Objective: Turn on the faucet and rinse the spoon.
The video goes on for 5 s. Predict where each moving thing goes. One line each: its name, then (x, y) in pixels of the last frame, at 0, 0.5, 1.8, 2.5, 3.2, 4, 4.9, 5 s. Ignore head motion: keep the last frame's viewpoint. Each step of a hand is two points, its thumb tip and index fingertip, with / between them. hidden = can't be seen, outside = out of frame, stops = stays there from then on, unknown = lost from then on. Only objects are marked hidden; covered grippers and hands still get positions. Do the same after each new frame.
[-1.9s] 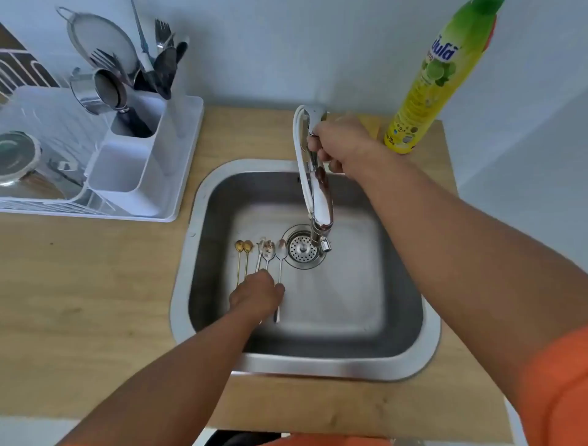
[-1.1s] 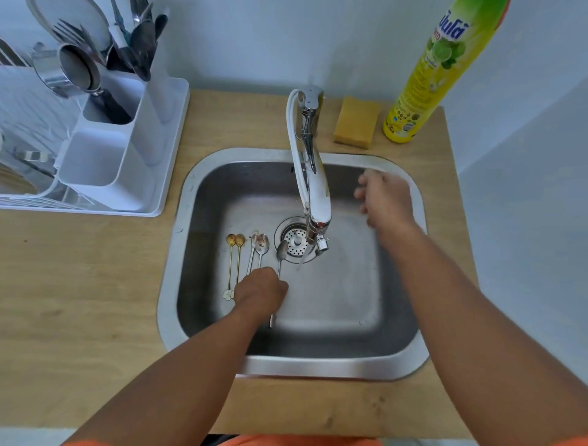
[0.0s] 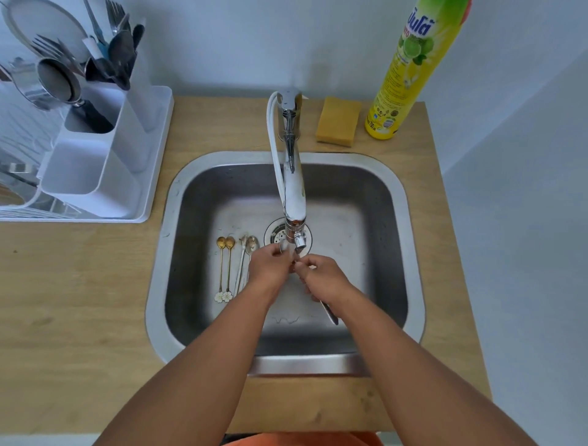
silver spoon: (312, 283) (315, 285) (308, 276) (303, 287) (287, 283) (291, 281) (308, 274) (309, 274)
left hand: (294, 242)/(297, 250) (295, 248)/(297, 254) (286, 243)/(301, 249) (285, 238)/(292, 248) (297, 243)/(304, 247) (298, 247)/(306, 240) (284, 251)/(292, 260) (292, 259)/(290, 253)

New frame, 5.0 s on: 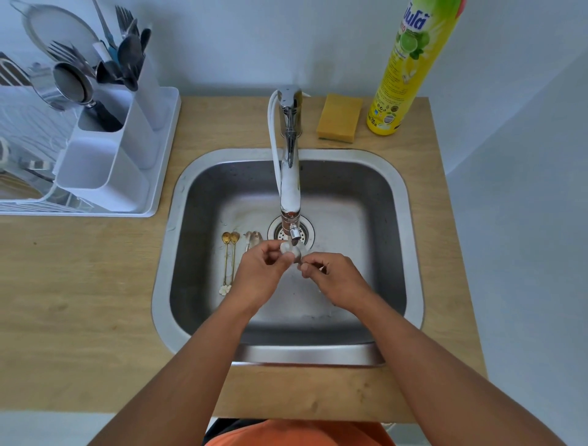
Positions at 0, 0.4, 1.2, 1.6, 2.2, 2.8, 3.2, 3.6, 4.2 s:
silver spoon: (309, 268) (309, 278) (306, 282) (300, 283) (296, 272) (296, 270) (295, 271) (291, 266) (291, 253)
left hand: (293, 253)/(291, 247) (283, 237)/(295, 239) (291, 245)/(288, 242) (300, 235)/(302, 243) (301, 271)/(307, 275) (287, 277)/(301, 283) (290, 264)/(299, 272) (291, 257)/(295, 267) (280, 259)/(291, 268)
right hand: (302, 265)/(299, 271) (301, 266)/(299, 273) (303, 263)/(299, 269) (298, 259)/(295, 264) (298, 243)/(292, 249) (301, 248)/(295, 257) (298, 249)/(292, 256) (293, 244)/(290, 248) (292, 236)/(289, 239)

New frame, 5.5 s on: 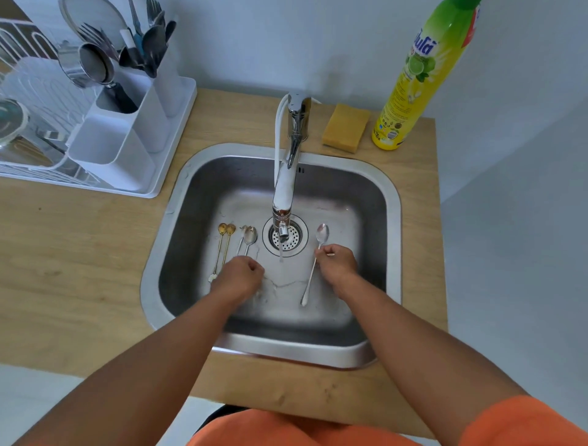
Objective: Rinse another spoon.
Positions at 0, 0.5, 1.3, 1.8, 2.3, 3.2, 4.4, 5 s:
silver spoon: (245, 256) (242, 259) (282, 275) (297, 288) (304, 299) (299, 280) (300, 279) (296, 276)
left hand: (261, 267)/(260, 275) (245, 259)/(240, 260) (285, 268)/(282, 279) (285, 264)/(286, 275) (281, 238)/(286, 249) (275, 237)/(282, 237) (289, 241)/(281, 243) (275, 243)/(287, 241)
right hand: (317, 248)/(316, 256) (312, 254)/(311, 262) (288, 257)/(287, 264) (290, 271)/(292, 273) (296, 272)/(307, 280) (290, 259)/(292, 269) (289, 255)/(290, 265) (288, 260)/(289, 269)

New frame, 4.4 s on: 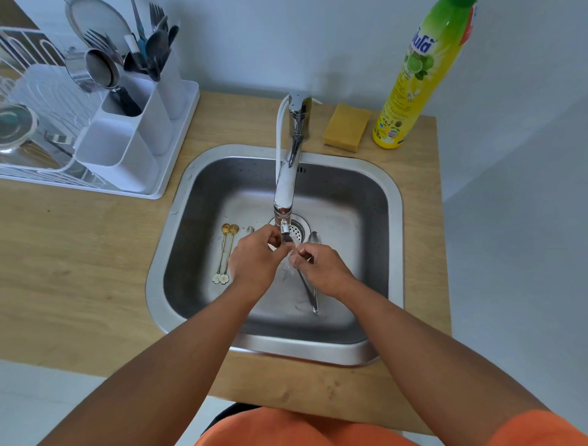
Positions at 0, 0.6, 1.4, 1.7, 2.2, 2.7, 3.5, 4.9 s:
silver spoon: (301, 275) (297, 274) (299, 278) (307, 273) (305, 261) (301, 275) (288, 264) (288, 246)
left hand: (291, 240)/(283, 242) (277, 242)/(290, 240) (287, 230)/(290, 236) (282, 239)/(286, 244) (270, 234)/(283, 249) (272, 234)/(277, 243) (289, 257)/(297, 263) (285, 250)/(292, 264)
right hand: (291, 254)/(292, 264) (290, 259)/(292, 267) (291, 260)/(291, 267) (298, 257)/(296, 263) (297, 257)/(294, 262) (293, 256)/(290, 264) (291, 237)/(286, 242) (289, 241)/(284, 241)

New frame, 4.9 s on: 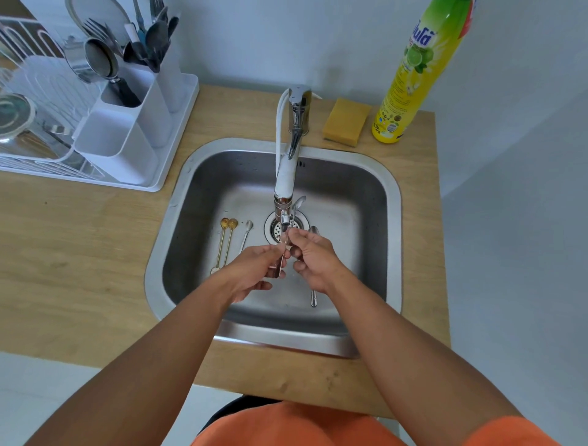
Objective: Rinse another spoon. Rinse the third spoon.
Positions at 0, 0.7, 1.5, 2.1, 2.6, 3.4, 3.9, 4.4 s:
silver spoon: (288, 239) (326, 259) (323, 262) (330, 270) stops
slim silver spoon with small bowl: (243, 246) (239, 257) (245, 264) (289, 270) (303, 277) (295, 264) (287, 267) (292, 261)
left hand: (284, 243)/(291, 257) (238, 252)/(238, 254) (244, 264)/(237, 272) (288, 264)/(293, 274) (287, 235)/(286, 234) (288, 220)/(289, 228) (294, 223)/(295, 223) (286, 226)/(294, 228)
right hand: (288, 234)/(283, 235) (330, 264)/(325, 267) (328, 262)/(332, 263) (286, 249)/(285, 254) (295, 256)/(296, 265) (291, 247)/(289, 252) stops

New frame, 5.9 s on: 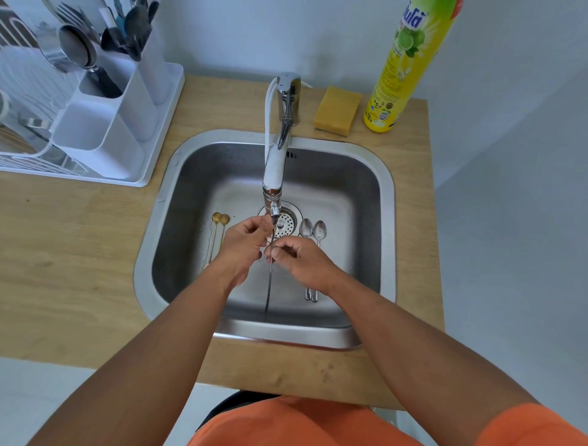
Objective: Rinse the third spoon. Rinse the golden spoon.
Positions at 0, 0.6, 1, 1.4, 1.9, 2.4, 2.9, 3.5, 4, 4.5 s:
slim silver spoon with small bowl: (271, 267) (270, 257) (276, 244) (273, 246) (278, 237) (280, 242) (318, 263) (325, 262) (325, 259) (323, 247)
golden spoon with flower end: (221, 240) (221, 240) (221, 240) (221, 240) (221, 240) (221, 240) (221, 240) (224, 237) (238, 239) (273, 248)
left hand: (273, 217)/(275, 226) (275, 245)/(277, 250) (277, 245)/(276, 256) (269, 234)/(280, 250) (279, 238)/(282, 250) (279, 247)/(287, 257) (229, 242)/(224, 238) (222, 251)/(216, 260) (241, 253)/(240, 268) (274, 253)/(273, 269)
right hand: (274, 251)/(269, 257) (281, 237)/(276, 239) (282, 222)/(279, 227) (279, 224)/(278, 228) (282, 220)/(277, 226) (285, 221)/(284, 223) (326, 246)/(318, 252) (335, 247)/(326, 249) (329, 244)/(325, 247) (276, 237)/(275, 250)

